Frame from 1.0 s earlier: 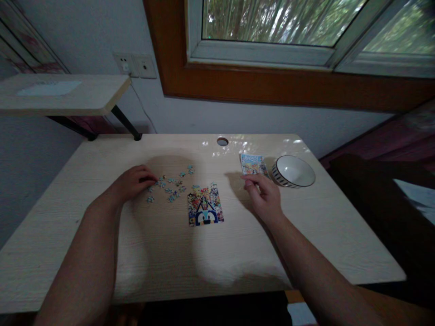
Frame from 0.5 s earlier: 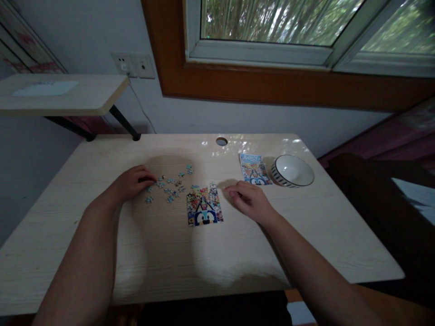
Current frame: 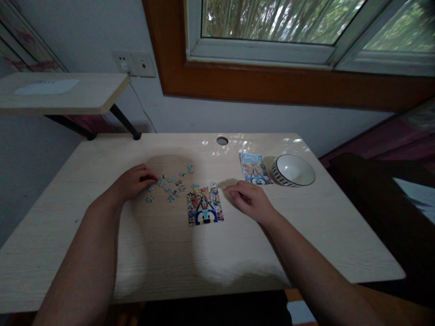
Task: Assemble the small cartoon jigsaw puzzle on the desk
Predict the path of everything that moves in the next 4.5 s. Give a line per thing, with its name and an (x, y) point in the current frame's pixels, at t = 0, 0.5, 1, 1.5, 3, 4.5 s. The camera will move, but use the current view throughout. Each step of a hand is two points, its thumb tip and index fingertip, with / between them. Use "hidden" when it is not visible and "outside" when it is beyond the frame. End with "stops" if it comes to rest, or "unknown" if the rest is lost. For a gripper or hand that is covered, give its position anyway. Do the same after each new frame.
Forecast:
small multicolored jigsaw piece: (179, 183) (179, 183) (179, 183) (180, 183) (190, 187) (193, 190)
left hand: (156, 180)/(156, 182) (157, 180)/(157, 180) (175, 184)/(177, 181) (179, 184)/(181, 185) (189, 188)/(189, 184) (192, 190)/(189, 188)

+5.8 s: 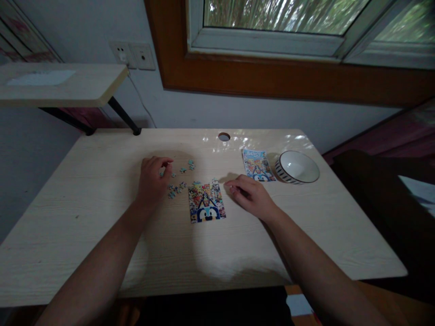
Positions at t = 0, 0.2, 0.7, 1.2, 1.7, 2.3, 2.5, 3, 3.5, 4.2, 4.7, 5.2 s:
left hand: (170, 166)/(173, 163) (169, 166)/(173, 162) (169, 166)/(172, 162) (169, 166)/(172, 162) (169, 167)/(173, 162) (171, 167)/(176, 167) (172, 168)/(177, 168) (189, 189)/(199, 189) (189, 191)/(201, 191) (196, 200)/(203, 183) (195, 201)/(204, 191) (198, 203)/(213, 199)
right hand: (233, 190)/(225, 187) (228, 192)/(222, 184) (221, 223)/(216, 180) (221, 223)/(217, 177) (220, 223)/(214, 181) (219, 212)/(213, 184) (219, 211)/(212, 190) (219, 211)/(209, 195) (218, 212)/(209, 196) (224, 196)/(217, 177) (222, 197)/(214, 185) (221, 194)/(213, 186)

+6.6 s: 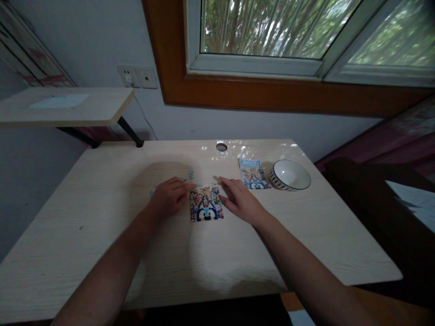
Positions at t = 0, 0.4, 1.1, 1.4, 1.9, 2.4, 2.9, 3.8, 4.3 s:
left hand: (187, 191)/(197, 188) (152, 172)/(158, 170) (167, 185)/(168, 183) (175, 189)/(176, 187) (181, 195)/(184, 194) (181, 195)/(184, 194) (180, 194)/(183, 195) (182, 192)/(181, 191) (182, 188)/(187, 184)
right hand: (221, 198)/(218, 178) (224, 195)/(220, 179) (224, 195)/(217, 191) (224, 195)/(217, 191) (224, 195)/(217, 192) (224, 195)/(217, 192) (224, 196)/(217, 192) (221, 202)/(213, 192) (216, 211)/(209, 195)

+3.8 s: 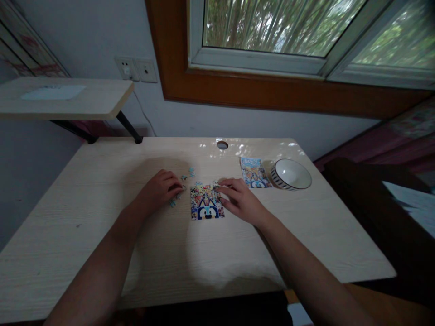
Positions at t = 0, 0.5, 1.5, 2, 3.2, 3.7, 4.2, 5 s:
left hand: (182, 190)/(181, 189) (182, 186)/(187, 181) (187, 185)/(185, 185) (190, 186)/(188, 186) (184, 189)/(194, 189) (178, 186)/(194, 183) (170, 179)/(182, 173) (171, 177)/(178, 173)
right hand: (222, 200)/(214, 190) (217, 209)/(210, 194) (217, 213)/(209, 198) (217, 214)/(208, 198) (217, 214)/(209, 198) (217, 214)/(208, 198) (218, 209)/(211, 192) (218, 206)/(211, 189)

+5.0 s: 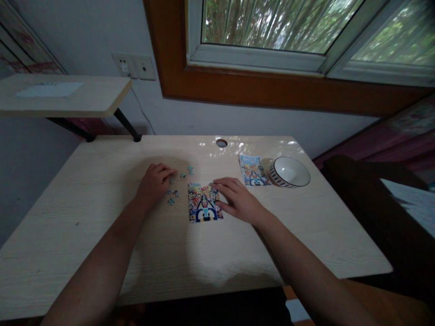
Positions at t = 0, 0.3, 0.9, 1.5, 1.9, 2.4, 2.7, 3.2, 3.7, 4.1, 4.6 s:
left hand: (170, 175)/(177, 171) (170, 176)/(177, 172) (170, 175)/(178, 172) (180, 180)/(183, 177) (177, 177)/(179, 176) (171, 179)/(173, 178) (173, 180)/(173, 180) (173, 180)/(173, 180) (172, 178)/(173, 179) (160, 179)/(162, 176) (153, 182)/(155, 179)
right hand: (217, 203)/(210, 186) (217, 204)/(211, 186) (219, 198)/(216, 177) (219, 198)/(214, 179) stops

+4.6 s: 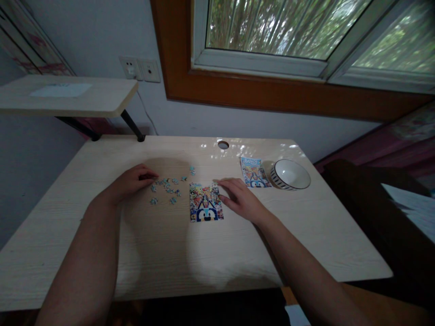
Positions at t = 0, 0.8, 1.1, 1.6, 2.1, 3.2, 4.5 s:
left hand: (155, 181)/(157, 178) (156, 181)/(158, 182) (159, 181)/(160, 179) (174, 177)/(177, 172) (189, 178)/(194, 171) (185, 180)/(189, 176) (188, 182)/(194, 177)

